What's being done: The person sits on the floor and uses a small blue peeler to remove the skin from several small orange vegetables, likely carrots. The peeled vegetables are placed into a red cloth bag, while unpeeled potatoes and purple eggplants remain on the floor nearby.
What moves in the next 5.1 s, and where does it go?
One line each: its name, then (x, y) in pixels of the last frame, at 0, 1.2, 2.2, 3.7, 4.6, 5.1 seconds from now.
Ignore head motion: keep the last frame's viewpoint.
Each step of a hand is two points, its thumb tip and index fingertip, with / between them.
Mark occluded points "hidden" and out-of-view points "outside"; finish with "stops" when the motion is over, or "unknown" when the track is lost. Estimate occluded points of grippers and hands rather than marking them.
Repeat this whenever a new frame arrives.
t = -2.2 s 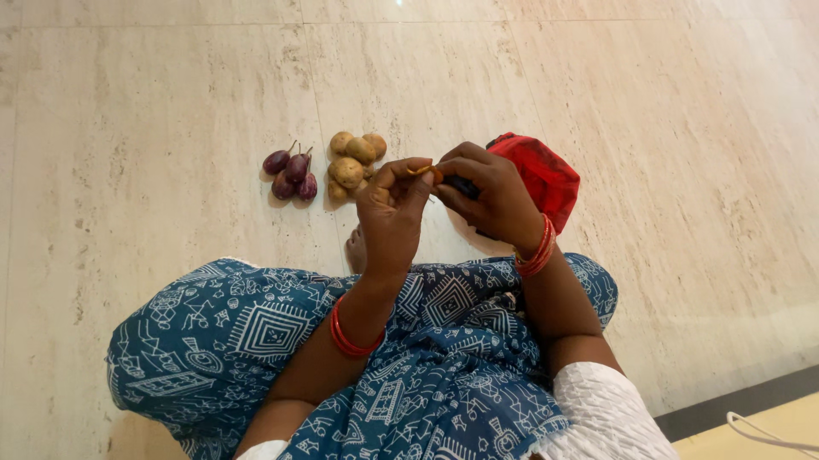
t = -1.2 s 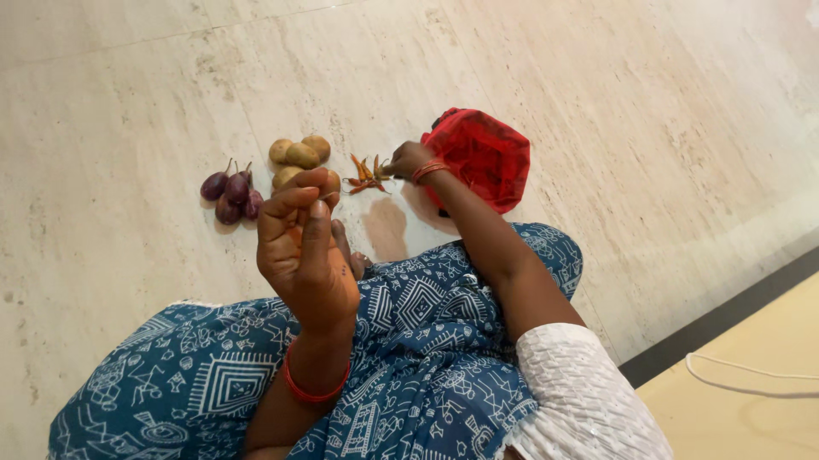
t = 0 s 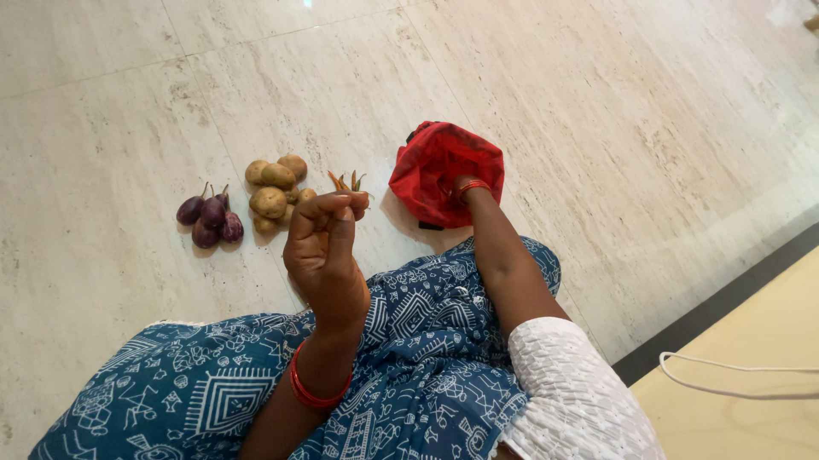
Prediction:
small blue cloth: hidden (446, 144) (370, 211) (396, 192) (384, 206) (391, 201)
red chili: hidden (412, 128) (347, 188) (365, 204) (358, 178) hidden
left hand: (347, 208)/(344, 201) (361, 200)/(359, 184) (351, 199)/(356, 188) (358, 203)/(363, 193) (364, 207)/(356, 176) (380, 218)/(370, 183)
right hand: (449, 201)/(456, 195) (420, 148)/(417, 117) (350, 223)/(357, 205) (384, 208)/(383, 178) (372, 215)/(367, 190) (374, 210)/(375, 182)

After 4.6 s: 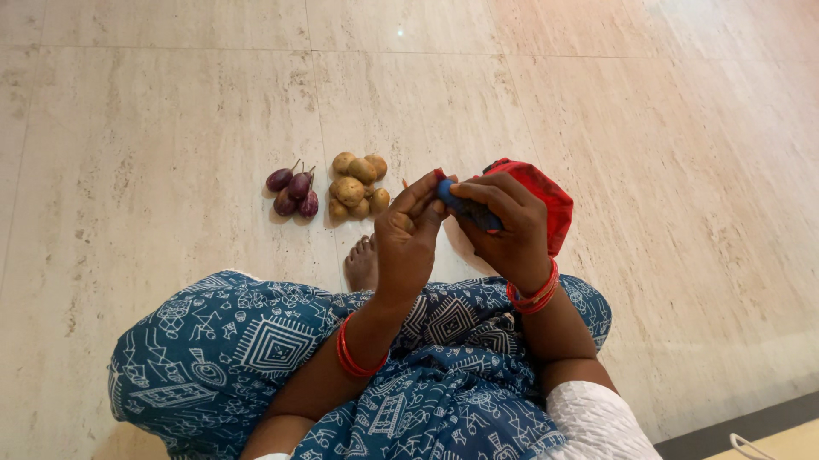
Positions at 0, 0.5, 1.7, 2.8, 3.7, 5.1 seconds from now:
red chili: (443, 176) hidden (433, 197) (460, 173) (447, 178) (419, 182)
left hand: (441, 203)/(441, 174) (453, 217)/(453, 183) (423, 195)/(422, 182) (456, 212)/(453, 176) (442, 206)/(438, 173) (420, 195)/(422, 183)
right hand: (451, 211)/(457, 186) (457, 206)/(467, 180) (465, 210)/(476, 185) (460, 203)/(468, 180) (442, 213)/(445, 193) (445, 223)/(447, 198)

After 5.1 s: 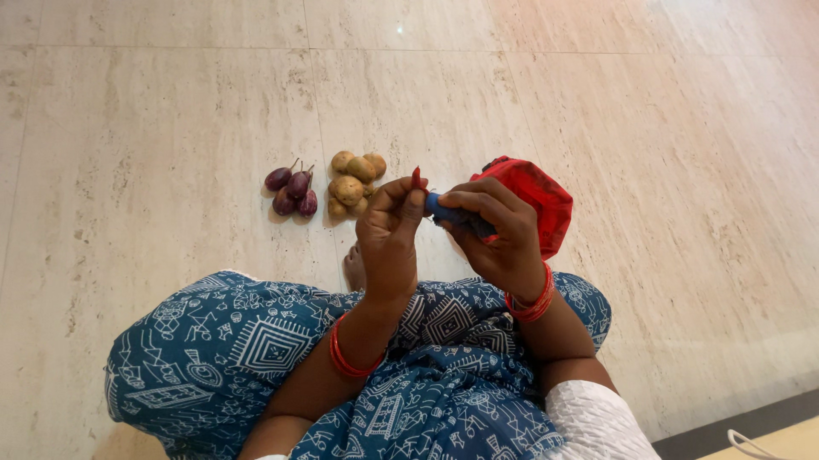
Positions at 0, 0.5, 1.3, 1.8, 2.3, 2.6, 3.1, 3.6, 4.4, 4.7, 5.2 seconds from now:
small blue cloth: (456, 213) (468, 211) (464, 211) (468, 208) (467, 206) (473, 201) (478, 203) (481, 208) (443, 225) (447, 209) hidden
left hand: (418, 194)/(420, 182) (433, 201)/(436, 189) (439, 204)/(439, 179) (446, 211)/(446, 178) (437, 204)/(435, 178) (449, 211)/(448, 184) (451, 214)/(452, 195) (435, 203)/(430, 183) (413, 197)/(412, 184) (418, 200)/(417, 184) (436, 206)/(435, 192)
right hand: (444, 223)/(445, 198) (453, 220)/(456, 194) (447, 220)/(455, 194) (453, 216)/(458, 191) (446, 214)/(458, 191) (451, 210)/(465, 183) (457, 211)/(470, 187) (446, 218)/(452, 193) (425, 214)/(435, 220) (429, 195)/(437, 198) (510, 208)/(519, 205)

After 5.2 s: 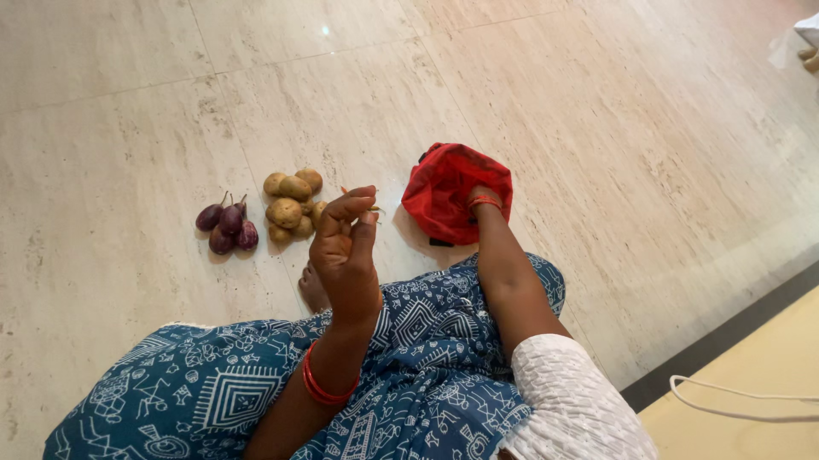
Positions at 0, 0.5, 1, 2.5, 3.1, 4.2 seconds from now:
small blue cloth: hidden hidden hidden (420, 197) (407, 206) (407, 231)
green chili: hidden hidden hidden (399, 203) hidden (365, 208)
left hand: (371, 213)/(367, 200) (372, 214)/(370, 200) (371, 214)/(368, 199) (396, 210)/(400, 199) (374, 211)/(377, 194) (362, 212)/(361, 193)
right hand: (463, 194)/(471, 189) (451, 200)/(459, 193) (464, 191)/(469, 183) (410, 202)/(418, 175) (398, 214)/(398, 185) (399, 240)/(391, 221)

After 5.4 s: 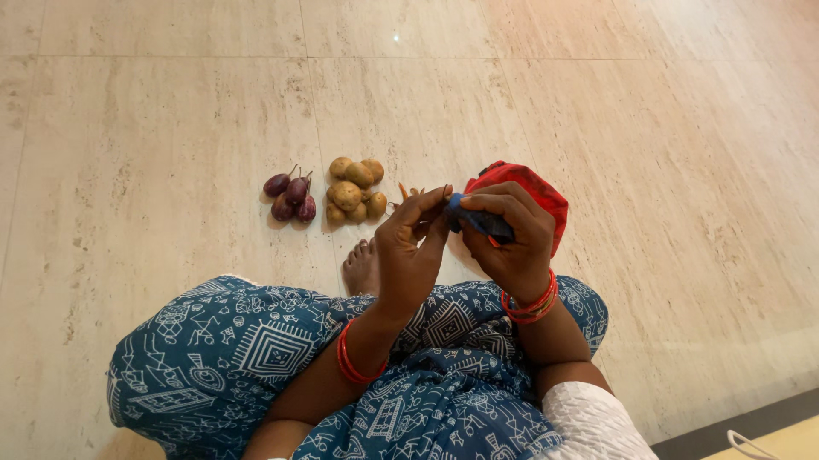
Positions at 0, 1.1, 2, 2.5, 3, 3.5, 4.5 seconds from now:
left hand: (449, 214)/(448, 189) (431, 204)/(427, 179) (424, 202)/(419, 179) (450, 214)/(455, 196) (431, 206)/(428, 184) (453, 218)/(453, 200) (450, 216)/(451, 196)

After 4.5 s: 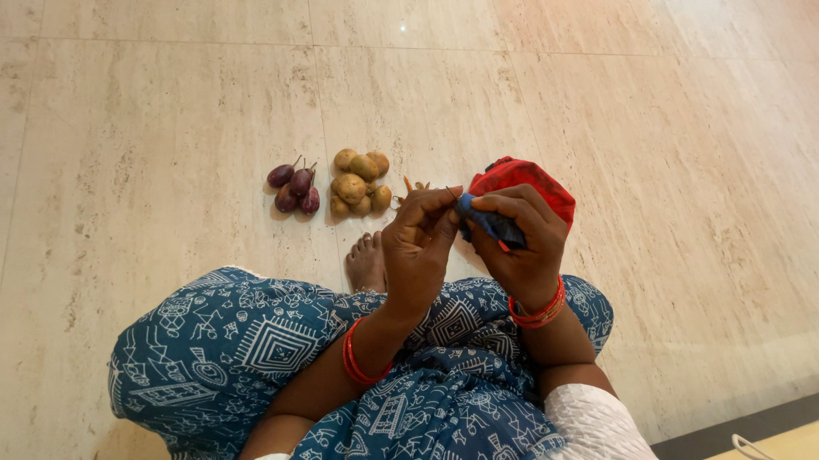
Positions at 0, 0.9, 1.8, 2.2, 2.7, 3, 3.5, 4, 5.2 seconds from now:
small blue cloth: (488, 220) (486, 222) (480, 219) (494, 214) (481, 217) (483, 214) (481, 219) (492, 214) (471, 225)
green chili: hidden (453, 200) (442, 197) (444, 196) (447, 194) (447, 198) (442, 192) hidden (436, 191)
left hand: (458, 213)/(460, 194) (455, 213)/(451, 195) (442, 206)/(439, 186) (461, 214)/(462, 194) (449, 205)/(447, 181) (455, 209)/(453, 183) (444, 202)/(443, 181) (467, 213)/(470, 195) (433, 203)/(428, 175)
right hand: (464, 220)/(477, 201) (460, 223)/(473, 203) (460, 220)/(470, 199) (472, 209)/(485, 192) (459, 215)/(471, 196) (460, 212)/(473, 194) (459, 221)/(468, 199) (468, 210)/(481, 193) (455, 228)/(460, 200)

